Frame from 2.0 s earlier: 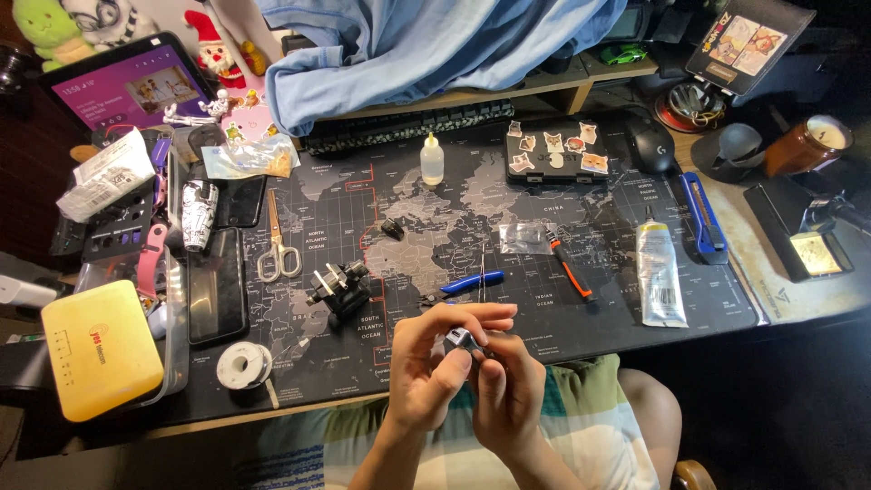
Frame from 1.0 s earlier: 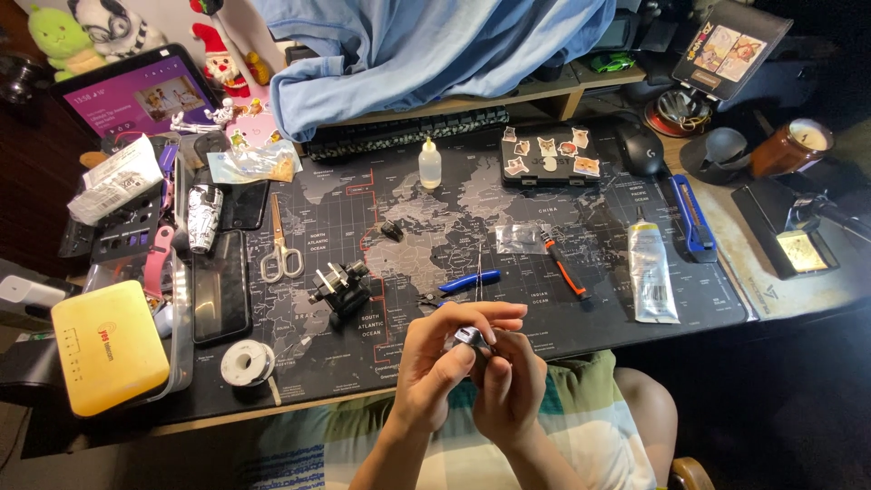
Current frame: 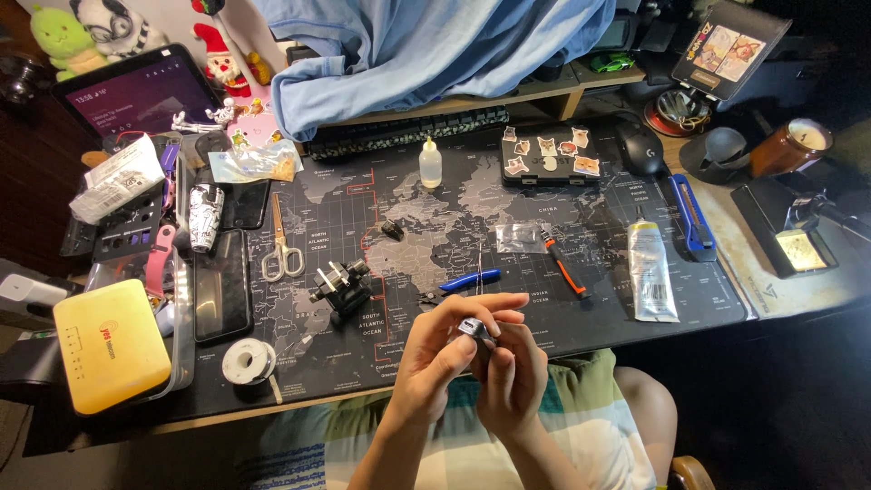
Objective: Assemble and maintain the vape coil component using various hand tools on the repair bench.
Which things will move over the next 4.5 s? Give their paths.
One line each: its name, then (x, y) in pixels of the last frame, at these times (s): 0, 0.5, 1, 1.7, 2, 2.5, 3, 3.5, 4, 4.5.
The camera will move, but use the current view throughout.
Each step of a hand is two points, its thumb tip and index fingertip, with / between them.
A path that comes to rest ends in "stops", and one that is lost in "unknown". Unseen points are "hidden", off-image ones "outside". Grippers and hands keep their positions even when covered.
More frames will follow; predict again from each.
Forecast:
dark gray vape device: (478, 336) (480, 335) (480, 329) (475, 327) (474, 326) (470, 322) (471, 318) (491, 340) (497, 345) (499, 345)
left hand: (471, 340)/(494, 335) (470, 339)/(496, 333) (468, 330)/(495, 326) (470, 330)/(496, 322) (474, 331)/(492, 325) (469, 325)/(485, 320) (464, 324)/(485, 299) (469, 331)/(493, 318) (475, 337)/(500, 325) (478, 336)/(502, 328)
right hand: (504, 353)/(479, 336) (505, 351)/(478, 336) (505, 344)/(477, 326) (501, 344)/(475, 329) (498, 344)/(475, 324) (494, 341)/(471, 319) (491, 333)/(469, 314) (498, 342)/(484, 314) (507, 347)/(493, 323) (510, 349)/(494, 323)

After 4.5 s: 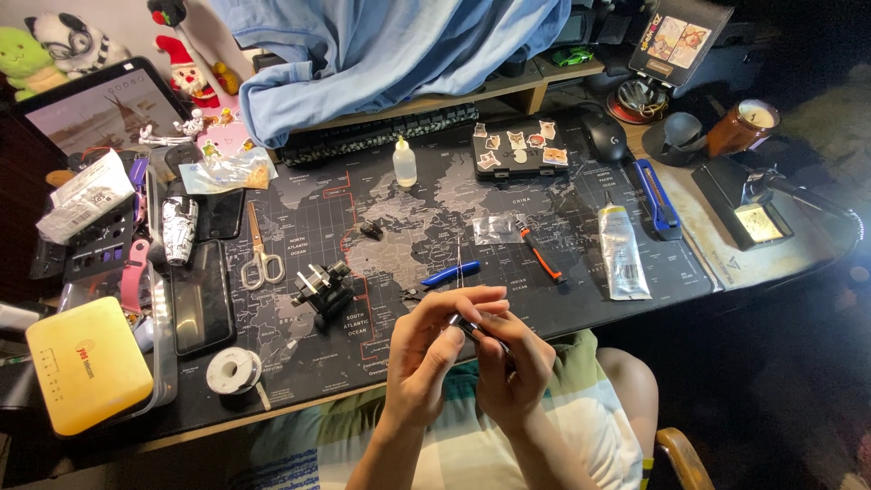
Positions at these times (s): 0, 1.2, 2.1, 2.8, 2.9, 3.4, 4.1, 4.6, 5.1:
dark gray vape device: (479, 338) (484, 345) (489, 348) (487, 319) (488, 317) (488, 315) (488, 312) (488, 312) (462, 308)
left hand: (457, 330)/(480, 320) (461, 347)/(492, 334) (464, 346)/(489, 333) (460, 314)/(486, 274) (463, 307)/(489, 270) (469, 305)/(484, 273) (464, 294)/(481, 284) (462, 289)/(477, 291) (446, 291)/(465, 276)
right hand: (491, 341)/(474, 317) (497, 341)/(486, 319) (494, 342)/(481, 318) (519, 307)/(485, 321) (519, 300)/(482, 308) (507, 305)/(485, 292) (494, 315)/(486, 302) (487, 325)/(484, 309) (457, 332)/(474, 312)

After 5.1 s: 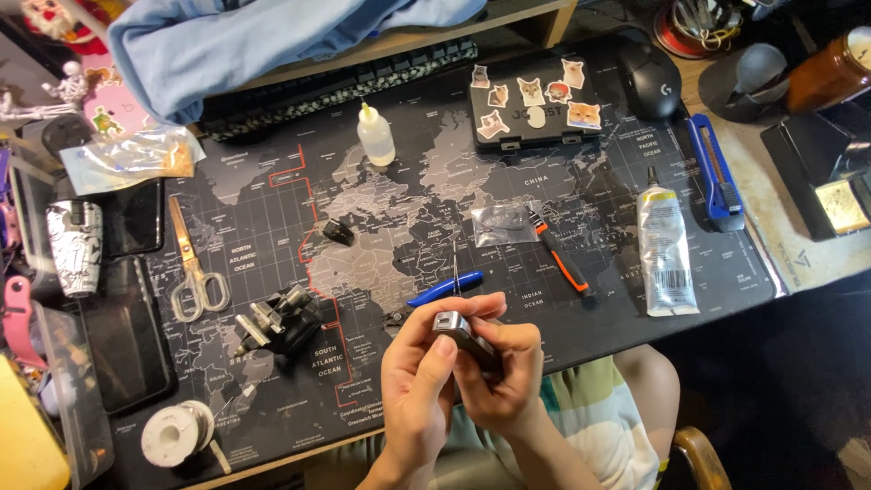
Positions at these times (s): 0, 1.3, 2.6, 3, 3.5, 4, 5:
dark gray vape device: (468, 342) (461, 345) (446, 340) (447, 335) (452, 324) (456, 309) (460, 294)
left hand: (449, 343)/(473, 309) (429, 355)/(468, 338) (433, 348)/(453, 336) (427, 339)/(453, 325) (428, 329)/(458, 313) (435, 315)/(462, 305) (440, 293)/(471, 278)
right hand: (461, 356)/(482, 332) (461, 350)/(484, 337) (442, 344)/(466, 338) (440, 336)/(459, 324) (445, 327)/(463, 313) (442, 298)/(459, 286) (450, 289)/(463, 281)

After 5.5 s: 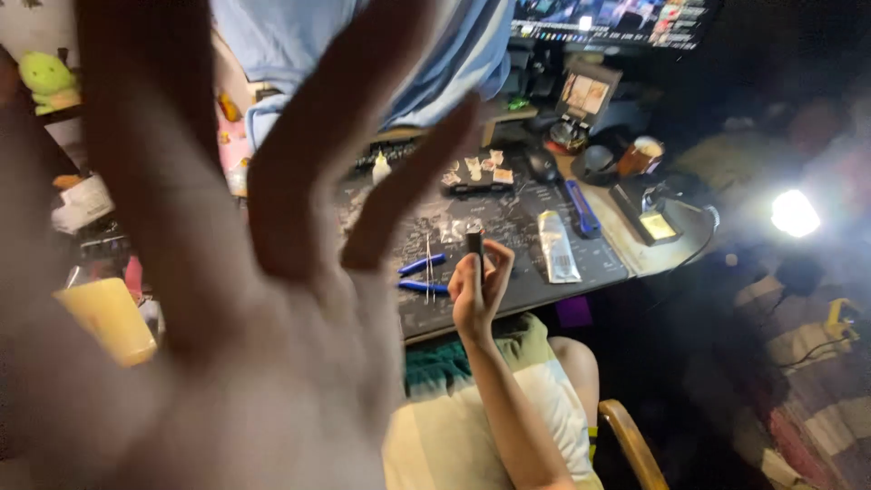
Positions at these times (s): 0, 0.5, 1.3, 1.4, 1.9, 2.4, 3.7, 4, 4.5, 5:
dark gray vape device: (475, 256) (475, 246) (438, 291) (427, 294) (417, 288) (417, 292) (418, 288) (422, 287) stops
right hand: (472, 255)/(479, 244) (476, 245)/(481, 233) (427, 300)/(436, 286) (418, 303)/(427, 290) (407, 296)/(418, 285) (411, 305)/(425, 296) (409, 303)/(430, 306) (410, 299)/(434, 306) (412, 294)/(423, 287) (411, 287)/(424, 274)

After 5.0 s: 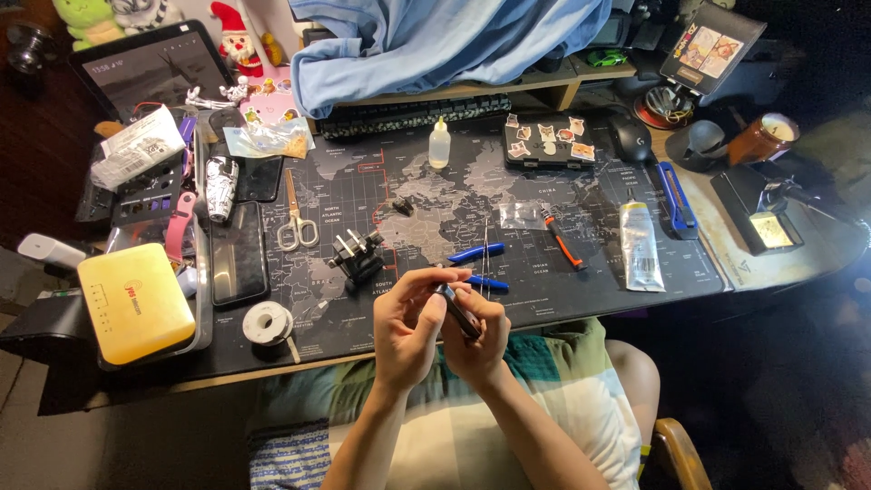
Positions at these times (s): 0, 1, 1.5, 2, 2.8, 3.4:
left hand: (443, 295)/(457, 279) (439, 302)/(450, 289) (433, 304)/(445, 292) stops

